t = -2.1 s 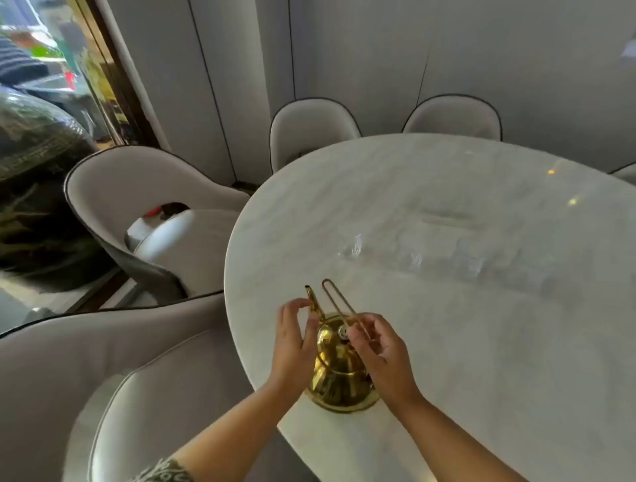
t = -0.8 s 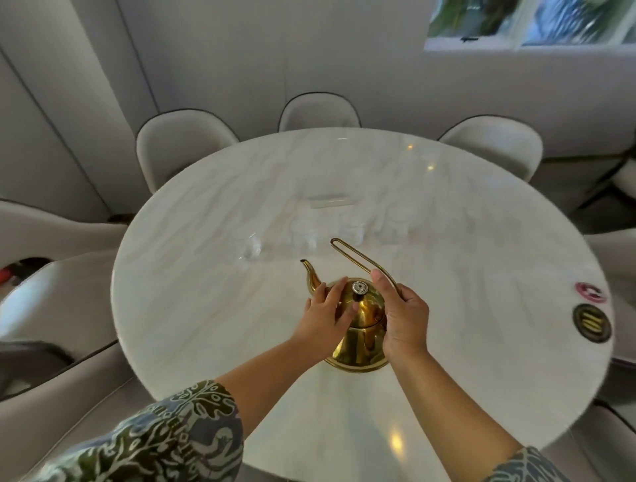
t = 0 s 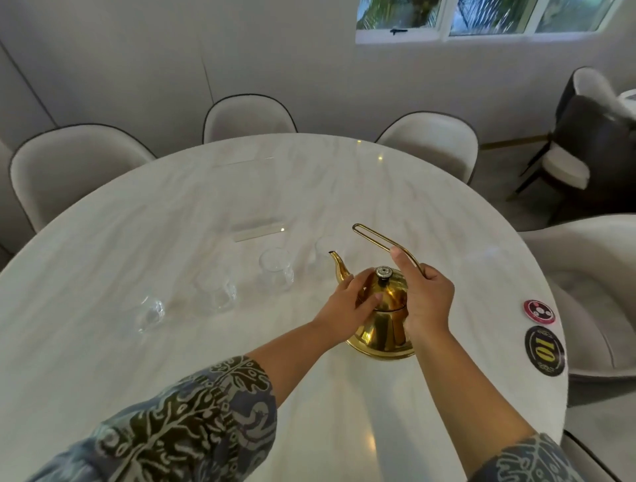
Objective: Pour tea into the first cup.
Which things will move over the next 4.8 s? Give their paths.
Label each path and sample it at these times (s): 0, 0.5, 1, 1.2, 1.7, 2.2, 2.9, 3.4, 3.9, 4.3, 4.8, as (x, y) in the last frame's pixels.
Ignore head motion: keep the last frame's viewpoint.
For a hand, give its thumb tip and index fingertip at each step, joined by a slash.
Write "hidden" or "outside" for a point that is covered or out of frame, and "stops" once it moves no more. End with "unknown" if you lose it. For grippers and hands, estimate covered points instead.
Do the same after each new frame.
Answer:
gold metal teapot: (384, 314) (385, 283) (391, 273) (393, 270) (394, 266) (395, 262) (398, 256) (400, 253) (397, 259) (389, 278) (374, 304)
left hand: (381, 289)/(373, 267) (382, 260)/(377, 246) (380, 248)/(372, 239) (380, 246)/(372, 238) (377, 243)/(369, 238) (376, 240)/(369, 235) (377, 236)/(370, 230) (377, 232)/(372, 227) (380, 236)/(373, 229) (387, 258)/(380, 243) (364, 285)/(361, 257)
right hand: (394, 247)/(407, 283) (382, 213)/(403, 246) (367, 202)/(391, 230) (362, 201)/(391, 226) (356, 199)/(386, 222) (353, 197)/(381, 218) (352, 192)/(382, 211) (349, 189)/(378, 207) (357, 190)/(389, 211) (383, 213)/(409, 245) (378, 231)/(405, 269)

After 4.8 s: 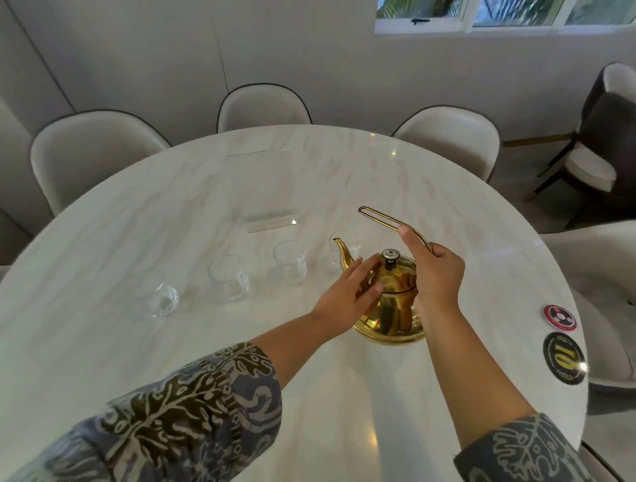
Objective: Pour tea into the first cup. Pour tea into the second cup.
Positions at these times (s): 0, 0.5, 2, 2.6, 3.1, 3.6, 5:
gold metal teapot: (392, 300) (349, 302) (337, 266) (341, 260) (340, 258) (342, 256) (300, 302)
left hand: (383, 281)/(379, 252) (342, 289)/(342, 258) (318, 258)/(316, 235) (320, 253)/(317, 229) (319, 253)/(316, 229) (322, 251)/(317, 227) (290, 299)/(292, 257)
right hand: (400, 227)/(426, 266) (346, 220)/(373, 261) (290, 194)/(326, 211) (286, 191)/(321, 207) (283, 190)/(316, 202) (283, 190)/(316, 193) (291, 217)/(319, 257)

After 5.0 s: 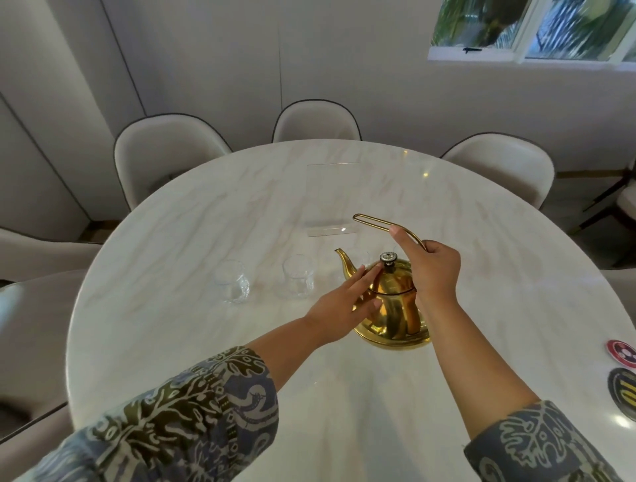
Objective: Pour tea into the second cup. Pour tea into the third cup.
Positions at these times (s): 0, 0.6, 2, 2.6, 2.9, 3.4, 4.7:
gold metal teapot: (392, 303) (350, 296) (363, 274) (364, 271) (365, 269) (364, 265) (346, 302)
left hand: (381, 299)/(382, 262) (336, 291)/(335, 258) (339, 272)/(335, 246) (339, 269)/(333, 244) (340, 266)/(332, 243) (340, 262)/(331, 239) (333, 295)/(333, 260)
right hand: (392, 225)/(415, 264) (324, 214)/(354, 245) (309, 207)/(344, 221) (305, 207)/(341, 215) (306, 207)/(341, 215) (304, 205)/(339, 213) (341, 225)/(359, 258)

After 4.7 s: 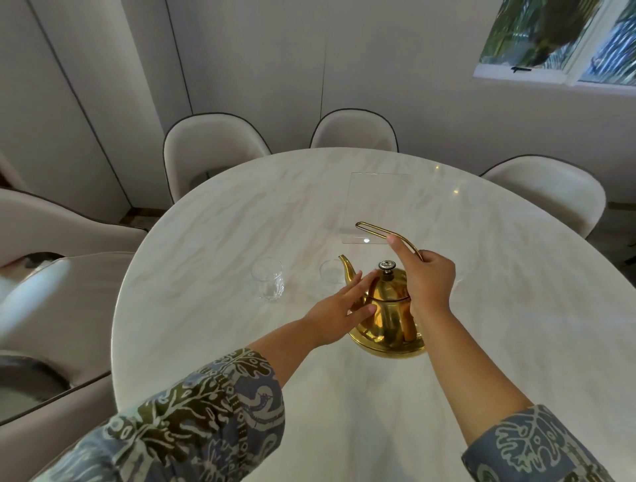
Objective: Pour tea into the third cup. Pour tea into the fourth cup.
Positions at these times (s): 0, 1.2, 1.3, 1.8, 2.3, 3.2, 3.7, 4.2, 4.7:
gold metal teapot: (389, 312) (318, 282) (318, 279) (325, 272) (324, 268) (325, 262) (325, 258) (327, 259) (326, 269)
left hand: (376, 304)/(378, 269) (301, 279)/(298, 251) (300, 277)/(296, 250) (303, 269)/(297, 245) (302, 269)/(294, 244) (301, 264)/(293, 241) (300, 260)/(291, 237) (303, 261)/(294, 237) (305, 269)/(296, 243)
right hand: (392, 235)/(407, 270) (276, 206)/(308, 227) (272, 206)/(304, 225) (269, 205)/(301, 219) (264, 206)/(296, 214) (257, 204)/(292, 209) (255, 202)/(289, 206) (256, 202)/(291, 205) (266, 203)/(301, 214)

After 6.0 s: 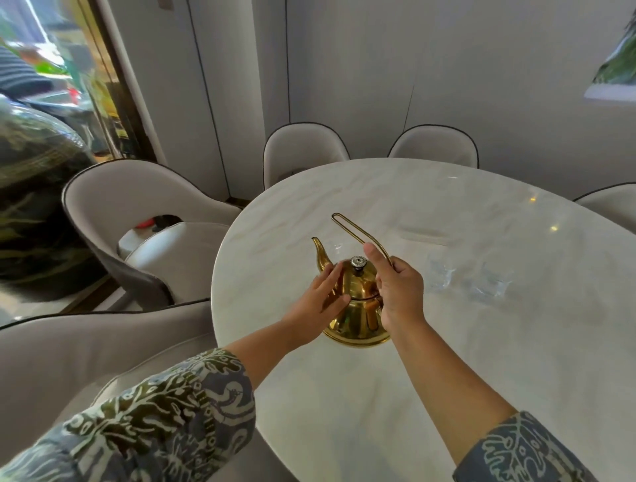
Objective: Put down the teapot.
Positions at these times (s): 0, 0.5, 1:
gold metal teapot: (358, 304) (323, 355) (302, 363)
left hand: (350, 295)/(345, 260) (318, 355)/(314, 313) (298, 367)/(298, 325)
right hand: (367, 243)/(383, 277) (334, 311)/(338, 341) (310, 327)/(315, 349)

